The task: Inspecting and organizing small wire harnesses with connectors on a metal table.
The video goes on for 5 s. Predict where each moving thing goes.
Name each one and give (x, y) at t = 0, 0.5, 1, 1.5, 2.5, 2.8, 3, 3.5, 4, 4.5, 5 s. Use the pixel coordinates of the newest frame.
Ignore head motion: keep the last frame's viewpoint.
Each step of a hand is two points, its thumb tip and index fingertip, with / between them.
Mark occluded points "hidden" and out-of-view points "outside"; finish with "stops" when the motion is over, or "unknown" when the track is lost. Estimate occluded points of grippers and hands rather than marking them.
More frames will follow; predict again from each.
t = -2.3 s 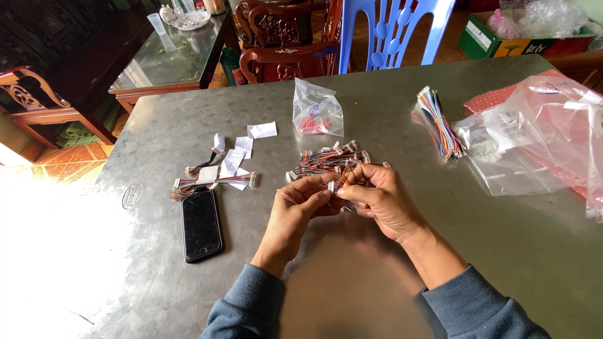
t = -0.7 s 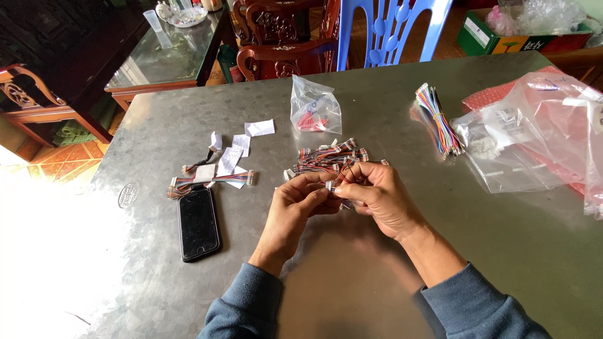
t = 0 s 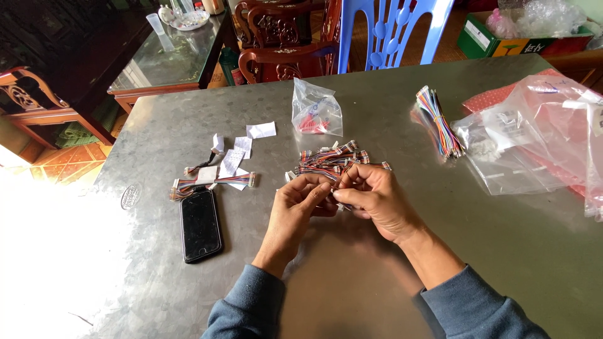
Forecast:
right hand: (335, 195)/(342, 192) (339, 191)/(346, 189) (338, 193)/(344, 191) (334, 191)/(342, 190) (340, 194)/(346, 191) (338, 193)/(344, 191) (334, 191)/(341, 188) (343, 193)/(348, 191) (342, 195)/(346, 192) (339, 178)/(343, 179) (340, 187)/(345, 186)

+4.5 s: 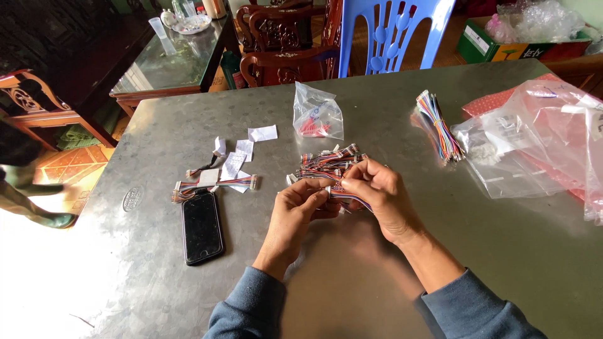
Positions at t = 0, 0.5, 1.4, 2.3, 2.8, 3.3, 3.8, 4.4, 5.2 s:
multicolored wire harness with white connectors: (347, 195) (341, 193) (340, 198) (407, 175) (421, 184) stops
multicolored wire harness with white connectors: hidden hidden hidden (377, 200) (380, 202) (340, 176) (337, 175) (354, 173) (347, 180)
left hand: (326, 193)/(334, 184) (329, 192)/(336, 183) (333, 194)/(339, 183) (309, 197)/(321, 188) (316, 195)/(322, 188) (344, 199)/(345, 199) (336, 194)/(342, 199) (338, 220)/(335, 216) (322, 187)/(325, 175)
right hand: (339, 182)/(343, 182) (340, 190)/(346, 190) (343, 200)/(345, 199) (403, 178)/(406, 170) (380, 206)/(381, 207) (344, 173)/(344, 177) (335, 181)/(340, 181) (343, 181)/(346, 181) (337, 196)/(343, 189)

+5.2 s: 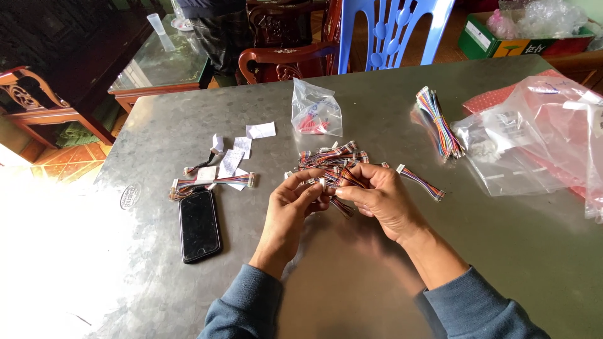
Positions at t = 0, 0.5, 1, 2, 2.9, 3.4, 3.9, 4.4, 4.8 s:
left hand: (320, 185)/(323, 173) (327, 187)/(329, 181) (320, 186)/(323, 175) (322, 187)/(327, 180) (328, 194)/(332, 177) (327, 187)/(331, 181) (328, 187)/(332, 185) (327, 193)/(331, 177) (329, 193)/(333, 179)

